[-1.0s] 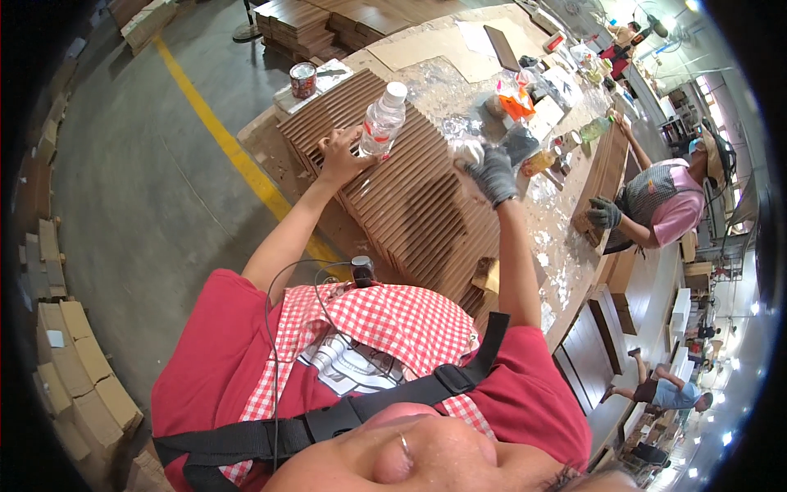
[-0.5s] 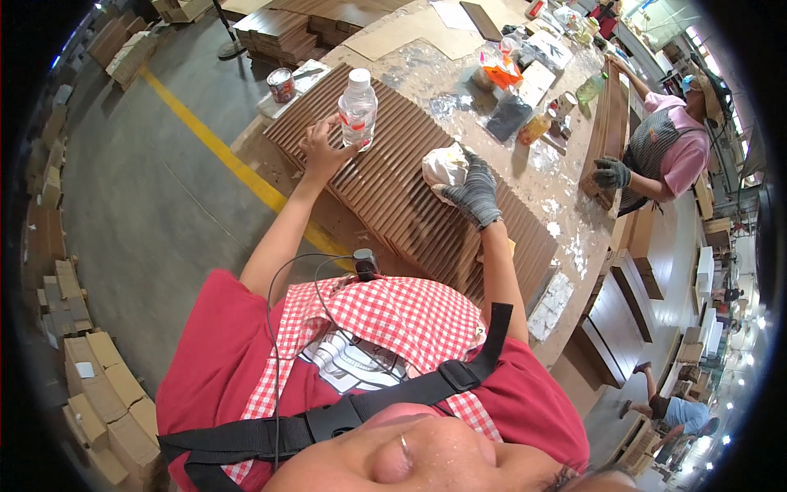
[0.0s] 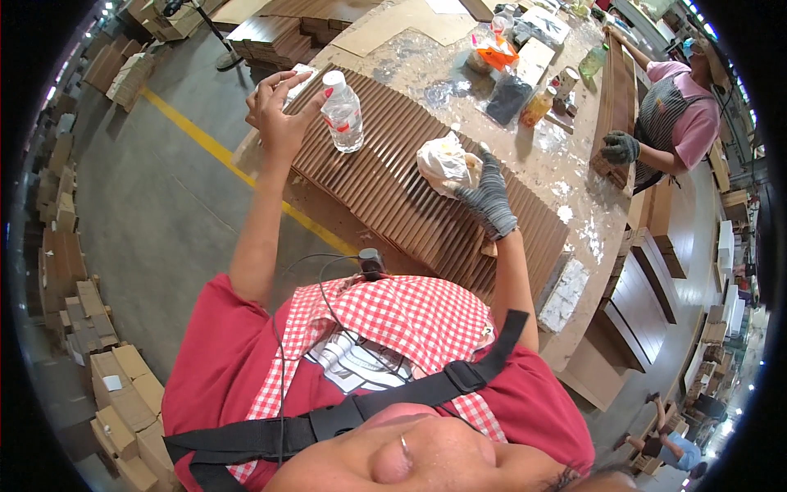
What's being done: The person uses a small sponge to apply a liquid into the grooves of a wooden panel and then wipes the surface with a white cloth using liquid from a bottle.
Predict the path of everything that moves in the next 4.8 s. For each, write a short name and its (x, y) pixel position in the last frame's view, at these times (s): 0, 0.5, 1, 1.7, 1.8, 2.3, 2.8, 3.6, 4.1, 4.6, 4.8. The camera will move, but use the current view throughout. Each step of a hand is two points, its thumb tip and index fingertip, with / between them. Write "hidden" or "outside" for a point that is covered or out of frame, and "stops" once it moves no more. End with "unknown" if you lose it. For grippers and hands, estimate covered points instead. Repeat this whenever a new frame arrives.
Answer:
clear plastic water bottle with white cap: (342, 113) (333, 117) (348, 103) (427, 38) (431, 40) (435, 53) (432, 55) stops
left hand: (326, 98)/(309, 80) (323, 99)/(305, 84) (333, 79)/(315, 64) (420, 19)/(398, 15) (423, 23)/(402, 17) (428, 33)/(408, 27) (427, 37)/(407, 27) (333, 104)/(328, 91) (303, 136)/(301, 127) (311, 132)/(298, 115) unknown
right hand: (452, 170)/(473, 145) (479, 187)/(521, 158) (510, 191)/(547, 172) (547, 215)/(574, 202) (547, 217)/(573, 204) (543, 216)/(566, 204) (537, 217)/(564, 205) (527, 229)/(549, 221) (540, 228)/(552, 222) stops

